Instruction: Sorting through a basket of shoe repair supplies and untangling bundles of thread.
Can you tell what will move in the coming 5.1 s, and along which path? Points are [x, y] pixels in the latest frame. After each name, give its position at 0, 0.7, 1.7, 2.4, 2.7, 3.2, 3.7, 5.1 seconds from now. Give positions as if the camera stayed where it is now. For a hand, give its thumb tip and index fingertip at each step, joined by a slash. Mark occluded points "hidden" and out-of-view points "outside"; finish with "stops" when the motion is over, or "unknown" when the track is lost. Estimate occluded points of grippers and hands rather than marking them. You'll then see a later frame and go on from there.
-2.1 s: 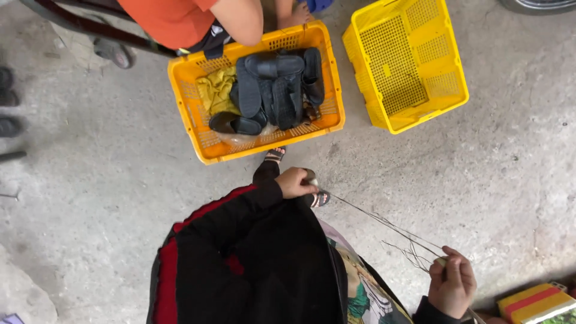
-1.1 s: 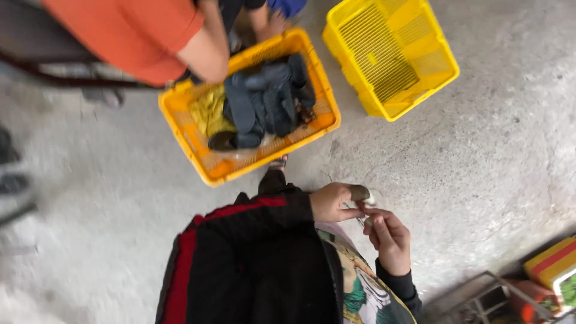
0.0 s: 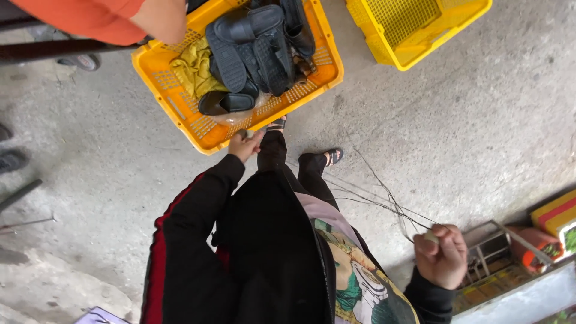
loose dark thread strands: [396, 209] [342, 170] [326, 167] [324, 166] [325, 166] [327, 165] [329, 167] hidden
short brown thread spool: hidden hidden [306, 69] [295, 75] [302, 78] [297, 83] [298, 85] hidden
left hand: [261, 133]/[249, 131] [280, 116]/[276, 112] [306, 75]/[301, 62] [296, 82]/[289, 69] [297, 82]/[300, 73] [298, 87]/[291, 77] [293, 83]/[296, 83] [301, 69]/[299, 70]
right hand: [443, 235]/[444, 233] [331, 193]/[326, 191] [318, 182]/[315, 181] [319, 182]/[315, 182] stops

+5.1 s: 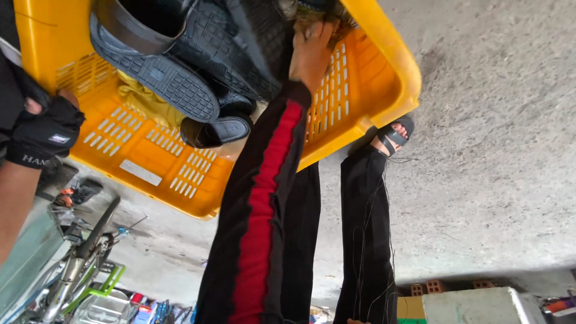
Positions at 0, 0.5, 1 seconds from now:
loose dark thread strands: hidden [370, 276] [376, 289]
black sandal with grid sole: [265, 36] [223, 63] [219, 87]
left hand: [317, 48]/[314, 53] [257, 128]/[256, 120] [222, 164]/[231, 136]

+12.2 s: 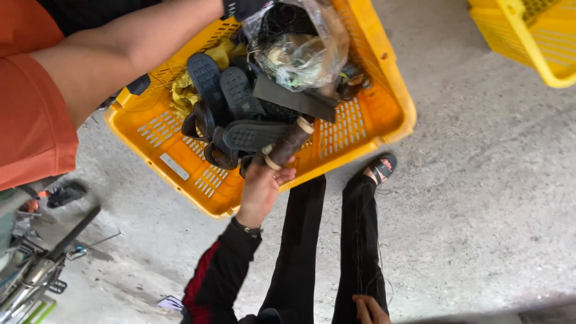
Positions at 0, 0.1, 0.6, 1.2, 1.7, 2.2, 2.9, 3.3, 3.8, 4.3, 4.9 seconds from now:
loose dark thread strands: hidden [371, 261] [386, 266] [386, 265] [375, 253] [351, 209] hidden hidden hidden hidden hidden
long dark brown thread spool: [289, 143] [303, 155] [341, 189] [340, 189] [329, 191] [315, 192] [447, 70] [438, 54] [440, 55] [436, 52] [425, 85]
left hand: [279, 159]/[282, 150] [294, 174]/[289, 159] [324, 203]/[327, 195] [320, 202]/[326, 196] [313, 206]/[313, 194] [314, 209]/[311, 204] [295, 88]/[290, 67] [329, 129]/[326, 130] [282, 67]/[272, 78] [316, 96]/[308, 85] [319, 99]/[322, 97]

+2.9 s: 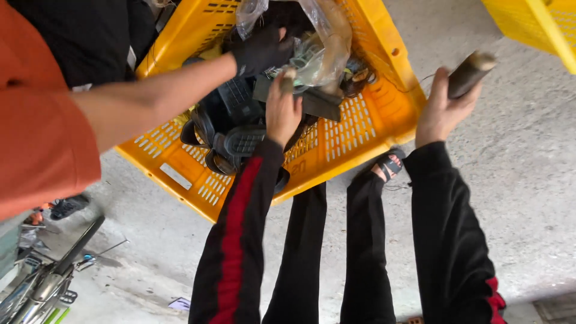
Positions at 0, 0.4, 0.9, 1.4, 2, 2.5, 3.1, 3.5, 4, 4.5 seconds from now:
long dark brown thread spool: [468, 75] [457, 56] [457, 56] [454, 54] [443, 92] [420, 107] [417, 109] [424, 105] [422, 101] [400, 105]
small wooden spool of brown thread: hidden hidden hidden hidden hidden hidden [288, 96] [280, 96] [297, 71] [304, 72]
clear plastic bag of threads: [306, 45] [301, 51] [304, 51] [298, 45] [296, 56] [307, 56] [297, 56] stops
left hand: [298, 96]/[292, 75] [336, 137]/[333, 137] [282, 73]/[272, 84] [320, 101]/[311, 90] [323, 103]/[326, 101] [323, 60]/[326, 48] [299, 108]/[283, 90] [289, 108]/[272, 98] [306, 87]/[303, 66] [321, 118]/[313, 112]
right hand: [443, 71]/[455, 70] [434, 55]/[444, 66] [433, 57]/[445, 64] [428, 53]/[443, 62] [421, 83]/[437, 86] [398, 97]/[429, 94] [396, 100]/[415, 97] [400, 98]/[419, 97] [398, 96]/[413, 95] [379, 101]/[397, 103]

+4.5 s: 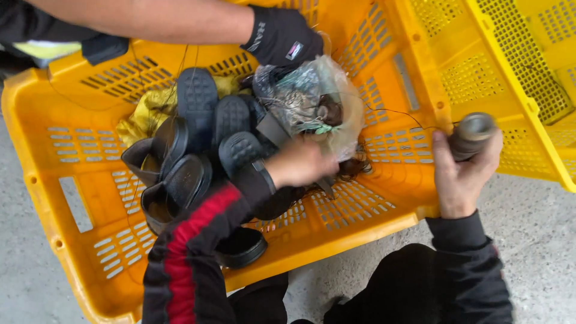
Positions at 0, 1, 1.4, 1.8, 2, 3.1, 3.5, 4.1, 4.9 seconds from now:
long dark brown thread spool: [471, 136] [337, 96] hidden hidden hidden hidden hidden hidden hidden
clear plastic bag of threads: [315, 103] [313, 113] [311, 115] [313, 117] [309, 113] [317, 120] [313, 115] [310, 107] [309, 110]
small brown thread bundle: hidden hidden hidden hidden hidden [308, 99] [265, 91] hidden hidden
left hand: [336, 166]/[321, 164] [333, 184]/[321, 172] [319, 200]/[316, 183] [307, 160]/[310, 150] [302, 159]/[298, 156] [303, 98]/[304, 86] [249, 79]/[262, 77] outside [307, 174]/[308, 173]
right hand: [440, 132]/[467, 134] [330, 109]/[345, 89] [335, 92]/[332, 93] [337, 90]/[332, 90] [336, 88]/[331, 91] [327, 96]/[330, 91] [328, 102]/[329, 93] [316, 128]/[317, 134] [322, 131]/[327, 138]

